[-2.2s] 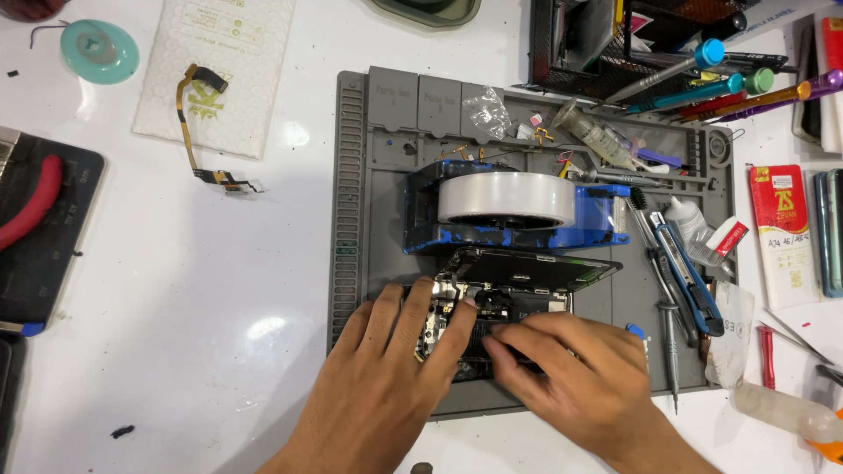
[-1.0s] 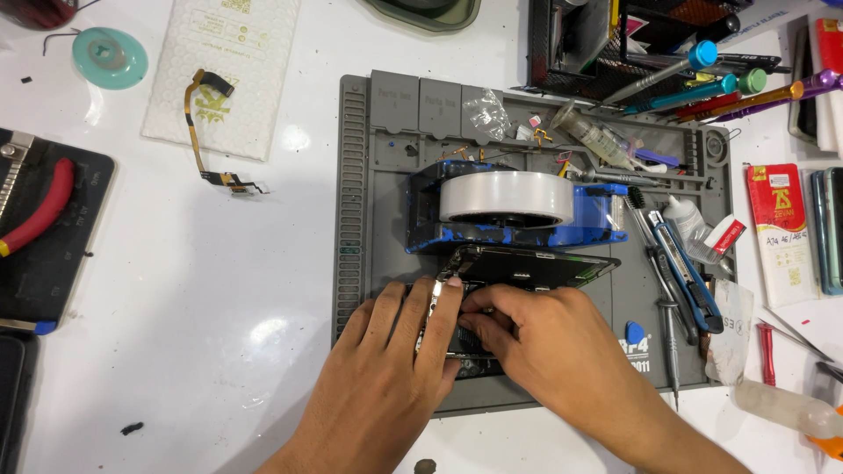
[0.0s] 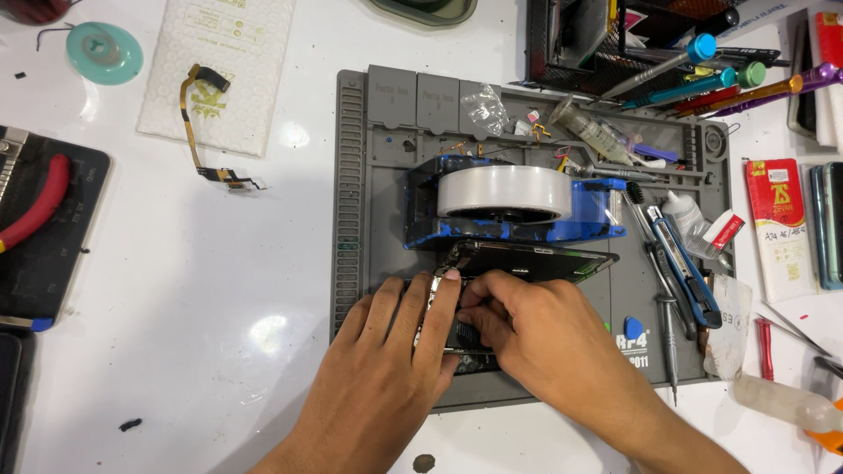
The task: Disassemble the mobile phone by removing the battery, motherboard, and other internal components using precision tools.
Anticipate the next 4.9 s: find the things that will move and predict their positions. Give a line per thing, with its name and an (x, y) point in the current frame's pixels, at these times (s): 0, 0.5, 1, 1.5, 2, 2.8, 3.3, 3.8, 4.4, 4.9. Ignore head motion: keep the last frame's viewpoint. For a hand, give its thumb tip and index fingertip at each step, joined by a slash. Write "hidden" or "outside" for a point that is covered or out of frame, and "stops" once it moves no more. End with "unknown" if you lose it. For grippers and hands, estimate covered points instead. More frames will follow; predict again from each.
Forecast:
phone display panel: (529, 261) (529, 261) (529, 261) (529, 261) (548, 208) (527, 222) (535, 226) (352, 224) outside outside
green pry tool: (611, 333) (612, 353) (621, 296) stops
open phone chassis: (477, 317) (504, 262) stops
left hand: (448, 343)/(450, 275) (474, 358)/(445, 275) unknown
right hand: (471, 312)/(467, 311) (536, 331)/(539, 325) (629, 248)/(647, 219) (622, 253)/(648, 195) (612, 238)/(623, 193) (594, 234)/(597, 214) (612, 244)/(619, 224) (410, 316)/(435, 273) (617, 233)/(618, 219) (685, 191)/(691, 185)

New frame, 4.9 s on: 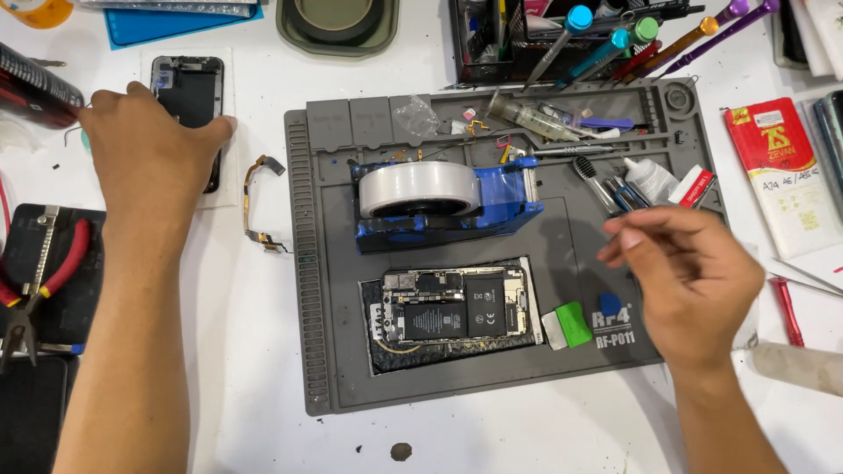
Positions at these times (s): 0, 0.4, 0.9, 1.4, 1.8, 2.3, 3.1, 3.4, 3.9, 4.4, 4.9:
open phone chassis: (454, 304) (454, 304) (458, 273) (454, 302) (463, 327) (467, 328) (459, 321) stops
left hand: (227, 121)/(152, 113) (215, 122)/(128, 96) (168, 247)/(155, 215) outside (332, 355)/(331, 337) (459, 397)/(416, 332) (445, 404)/(402, 323) (435, 406)/(405, 332) (430, 392)/(408, 332) (434, 396)/(415, 333) (434, 398)/(412, 328)
right hand: (626, 227)/(631, 220) (508, 348)/(513, 266) (505, 315)/(494, 233) (514, 340)/(503, 258) (520, 368)/(504, 285) (518, 370)/(519, 279) (504, 366)/(512, 274) (501, 366)/(505, 279) (505, 344)/(503, 286) (518, 361)/(501, 317) (504, 352)/(483, 309)

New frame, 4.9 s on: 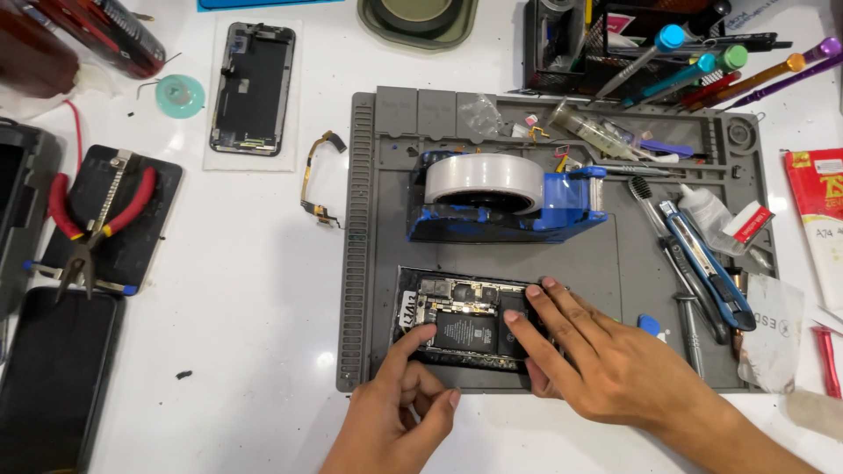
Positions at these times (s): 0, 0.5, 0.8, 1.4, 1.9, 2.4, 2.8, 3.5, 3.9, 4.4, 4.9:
left hand: (453, 397)/(437, 325) (458, 398)/(438, 325) (473, 357)/(475, 323) (495, 330)/(506, 304) (495, 327)/(512, 304) (495, 333)/(508, 304) (516, 366)/(508, 301) (506, 370)/(500, 318) (510, 361)/(506, 330) (512, 361)/(501, 336) (503, 348)/(498, 340)
right hand: (529, 362)/(516, 316) (531, 360)/(520, 317) (528, 362)/(524, 317) (525, 361)/(532, 331) (522, 361)/(537, 305) (524, 362)/(530, 325) (531, 364)/(540, 329) (549, 352)/(548, 271) (522, 367)/(533, 315) stops

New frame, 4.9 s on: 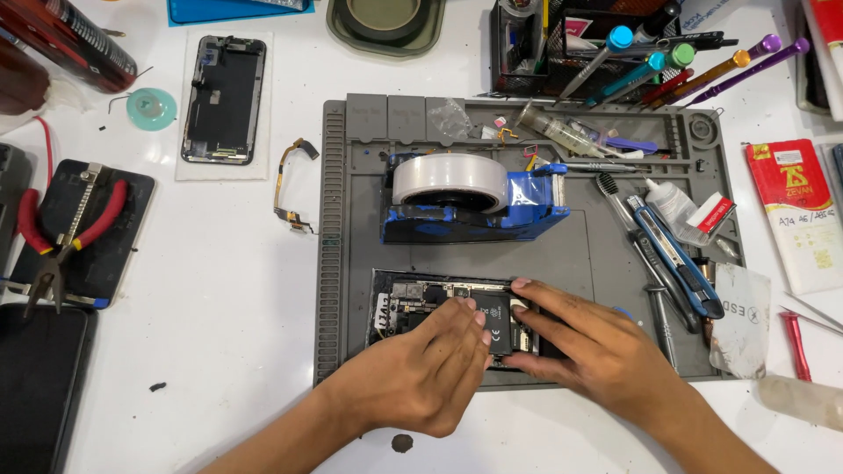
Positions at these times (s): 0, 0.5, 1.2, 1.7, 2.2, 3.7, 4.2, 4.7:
black L-shaped battery: (494, 325) (494, 325) (494, 325) (494, 325) (480, 328) (507, 306) (504, 309) (454, 367)
open phone chassis: (464, 320) (460, 323) (470, 332) (467, 334) (469, 335) (465, 332) (463, 333) (466, 344)
left hand: (487, 348)/(482, 340) (499, 358)/(485, 342) (460, 312)/(458, 306) (463, 316)/(461, 301) (490, 370)/(482, 306) (492, 317)/(484, 304) (478, 305)/(476, 302) (439, 360)/(442, 370)
right hand: (506, 364)/(522, 315) (507, 361)/(517, 306) (506, 370)/(512, 338) (504, 358)/(512, 339) (509, 357)/(517, 339) (514, 370)/(531, 337) (515, 379)/(532, 337) (538, 350)/(536, 331)

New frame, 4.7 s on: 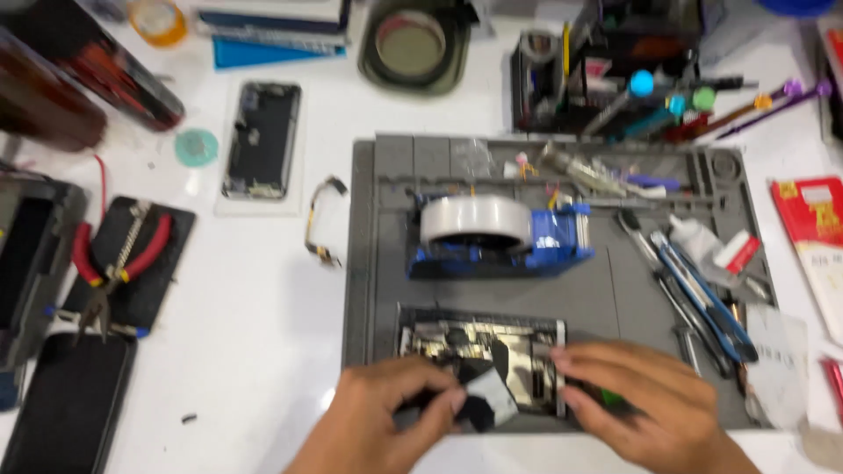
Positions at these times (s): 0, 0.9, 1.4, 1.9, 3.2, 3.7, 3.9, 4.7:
black L-shaped battery: (474, 399) (231, 268) (257, 281) (267, 288) hidden hidden (332, 358) (483, 269)
blue tape dispenser: (493, 237) (493, 237) (493, 237) (493, 237) outside outside hidden hidden
open phone chassis: (483, 369) (481, 356) (481, 356) (481, 356) (481, 356) (481, 356) (481, 356) (508, 373)
left hand: (458, 389)/(460, 400) (220, 285)/(209, 284) (276, 286)/(256, 297) (289, 293)/(263, 284) unknown
right hand: (563, 382)/(561, 362) (580, 371)/(576, 345) (573, 365)/(572, 344) (564, 364)/(563, 343) outside outside outside (534, 439)/(550, 323)

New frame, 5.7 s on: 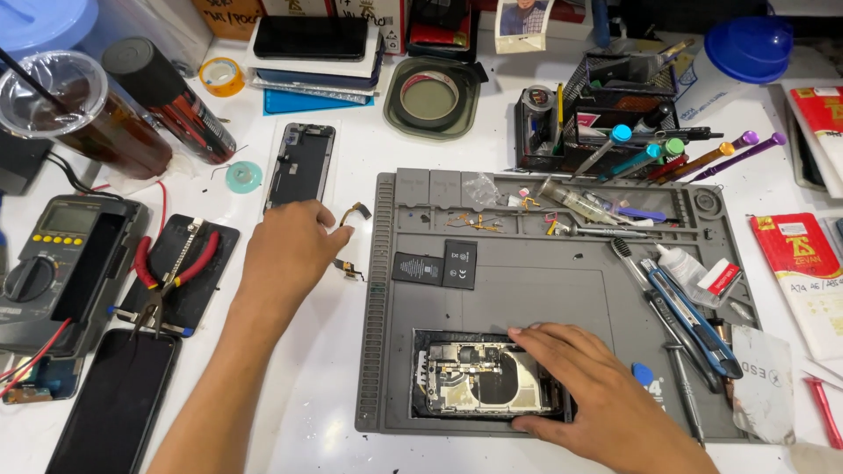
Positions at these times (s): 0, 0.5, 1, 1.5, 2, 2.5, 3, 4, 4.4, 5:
orange flex cable: (341, 226) (298, 181) (300, 200) stops
open phone chassis: (490, 379) (486, 375) (480, 373) (483, 372) (487, 368) (483, 368) (479, 366) (494, 374) (494, 374) (502, 381)
left hand: (342, 230)/(330, 230) (302, 190)/(297, 195) (448, 389)/(445, 313) (476, 416)/(479, 336) (482, 360)/(486, 330) (441, 341)/(441, 335) (450, 348)/(443, 350) unknown
right hand: (517, 426)/(511, 332) (517, 426)/(513, 329) (532, 420)/(526, 324) (527, 415)/(524, 323) (527, 417)/(527, 323) (524, 410)/(530, 321) (521, 413)/(525, 324) (534, 389)/(549, 334) (662, 434)/(647, 373) (705, 394)/(705, 389)

